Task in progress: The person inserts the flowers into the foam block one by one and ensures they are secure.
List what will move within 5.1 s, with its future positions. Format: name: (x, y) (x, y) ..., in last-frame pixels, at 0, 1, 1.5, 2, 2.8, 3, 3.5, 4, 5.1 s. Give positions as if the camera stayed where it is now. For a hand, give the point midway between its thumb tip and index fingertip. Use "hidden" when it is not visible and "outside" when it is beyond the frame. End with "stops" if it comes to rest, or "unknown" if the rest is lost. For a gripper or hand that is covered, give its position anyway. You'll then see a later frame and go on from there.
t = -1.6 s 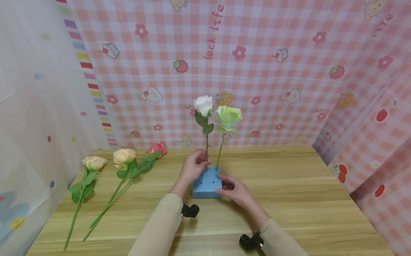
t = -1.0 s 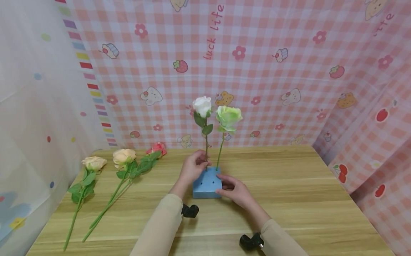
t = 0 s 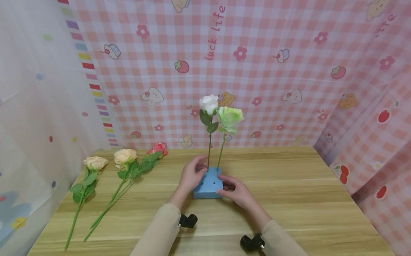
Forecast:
left hand: (206, 161) (198, 175) (177, 179) (158, 185) (130, 182) (129, 182) (129, 185) (127, 189) (127, 192)

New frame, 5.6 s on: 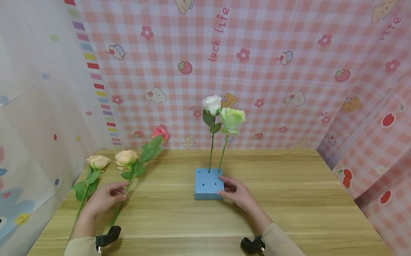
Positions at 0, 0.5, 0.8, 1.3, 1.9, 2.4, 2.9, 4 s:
coral pink rose: (141, 162) (145, 157) (150, 154) (160, 150) (169, 146) (173, 138) (181, 133) (192, 121)
left hand: (130, 188) (137, 184) (145, 180) (158, 178) (171, 174) (177, 168) (184, 162) (195, 151)

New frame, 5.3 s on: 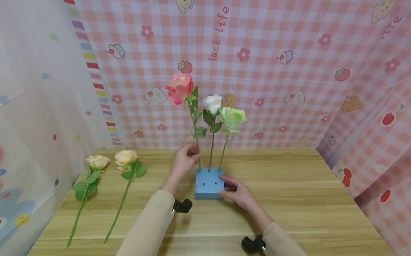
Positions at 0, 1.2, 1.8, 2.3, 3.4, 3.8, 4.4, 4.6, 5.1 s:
coral pink rose: (195, 124) (200, 128) stops
left hand: (200, 152) (202, 156) (201, 158) (201, 159) (201, 160) (201, 160) (199, 163) (197, 165) (186, 173)

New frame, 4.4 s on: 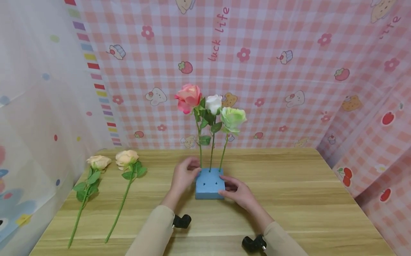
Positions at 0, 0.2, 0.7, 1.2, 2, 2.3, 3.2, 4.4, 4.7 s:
left hand: (199, 163) (197, 165) (187, 173) (169, 179) (132, 186) (123, 186) (123, 200) stops

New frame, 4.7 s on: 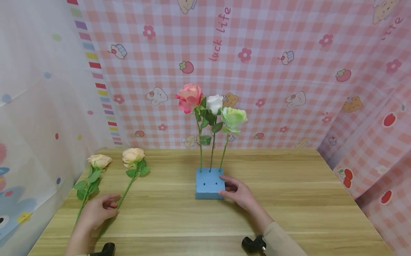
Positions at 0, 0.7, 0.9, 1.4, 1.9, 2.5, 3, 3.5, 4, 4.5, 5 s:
peach rose: (132, 181) (135, 181) (134, 181) (133, 176) (138, 175) (149, 171) (155, 164) (161, 159) (164, 157) (159, 154) (171, 151)
left hand: (123, 200) (124, 199) (124, 198) (125, 195) (130, 191) (143, 189) (153, 184) (161, 181) (165, 180) (165, 177) (176, 172)

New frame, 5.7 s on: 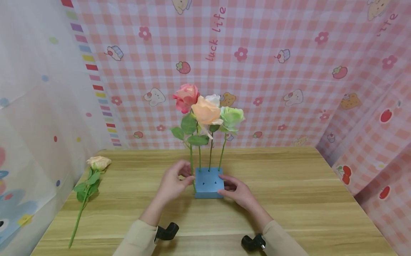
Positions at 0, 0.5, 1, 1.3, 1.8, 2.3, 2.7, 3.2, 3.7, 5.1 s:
peach rose: (191, 151) (204, 150) (213, 146) (214, 145) (217, 146) (219, 146) (221, 147) (222, 149) (222, 153) (222, 154)
left hand: (193, 172) (204, 169) (211, 166) (212, 164) (214, 164) (215, 165) (216, 166) (217, 167) stops

